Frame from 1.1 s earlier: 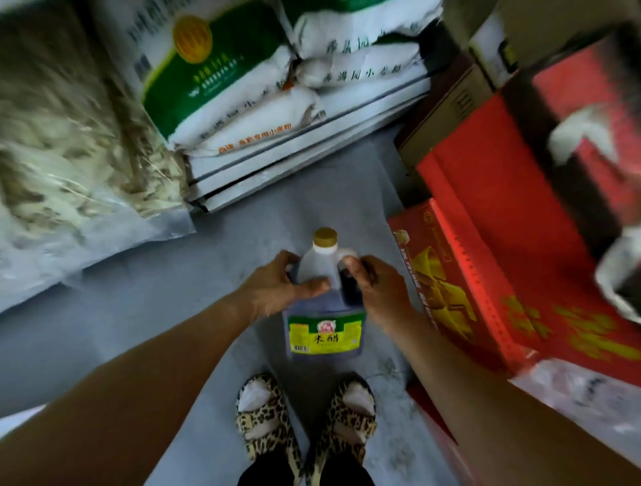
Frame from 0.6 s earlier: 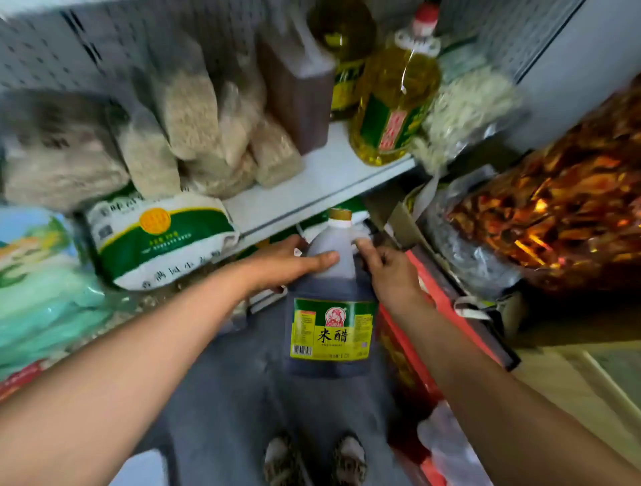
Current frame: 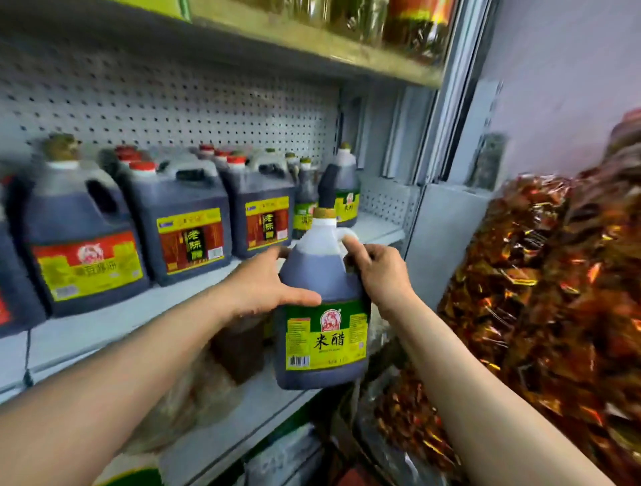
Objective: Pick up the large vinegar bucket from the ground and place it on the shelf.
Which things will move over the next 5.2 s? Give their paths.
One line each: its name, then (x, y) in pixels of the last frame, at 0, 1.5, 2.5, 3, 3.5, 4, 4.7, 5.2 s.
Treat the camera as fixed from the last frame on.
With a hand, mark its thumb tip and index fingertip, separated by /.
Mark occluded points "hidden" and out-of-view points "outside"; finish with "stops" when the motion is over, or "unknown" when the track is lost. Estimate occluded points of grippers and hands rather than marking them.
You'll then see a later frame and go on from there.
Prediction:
large rice vinegar jug with yellow-green label and gold cap: (322, 306) (360, 200) (351, 195) (353, 191) (348, 190) (343, 190) (329, 185) (325, 183)
large rice vinegar jug with yellow-green label and gold cap: (340, 190) (350, 158) (341, 151) (341, 149) (338, 145) (335, 143) (322, 140) hidden
left hand: (326, 303)/(299, 256) (361, 198)/(343, 171) (352, 194)/(339, 148) (354, 193)/(349, 140) (350, 192)/(344, 145) (346, 190)/(339, 141) (331, 186)/(321, 144) (324, 185)/(316, 141)
right hand: (345, 235)/(346, 268) (369, 215)/(361, 201) (358, 209)/(359, 182) (355, 204)/(361, 160) (349, 203)/(357, 165) (349, 211)/(353, 178) (334, 206)/(338, 175) (329, 203)/(334, 173)

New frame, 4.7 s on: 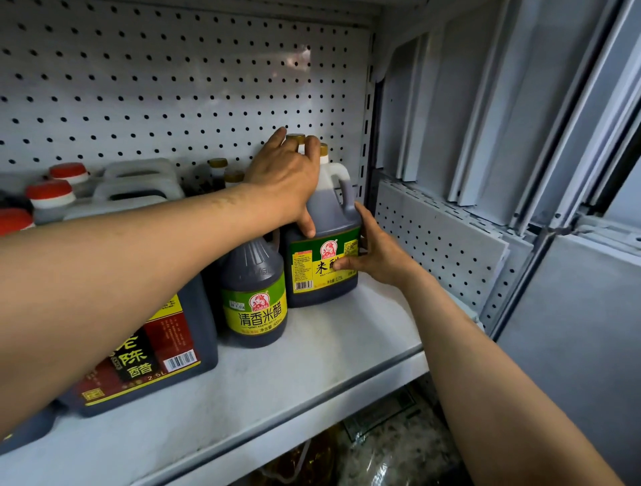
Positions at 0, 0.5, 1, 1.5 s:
large rice vinegar jug with yellow-green label and gold cap: (324, 233) (320, 224) (317, 222) (315, 223)
left hand: (317, 242)/(303, 150) (308, 236)/(299, 144) (305, 233)/(297, 146) (312, 202)/(295, 99)
right hand: (335, 269)/(353, 204) (328, 260)/(347, 198) (328, 258)/(347, 200) (329, 249)/(361, 185)

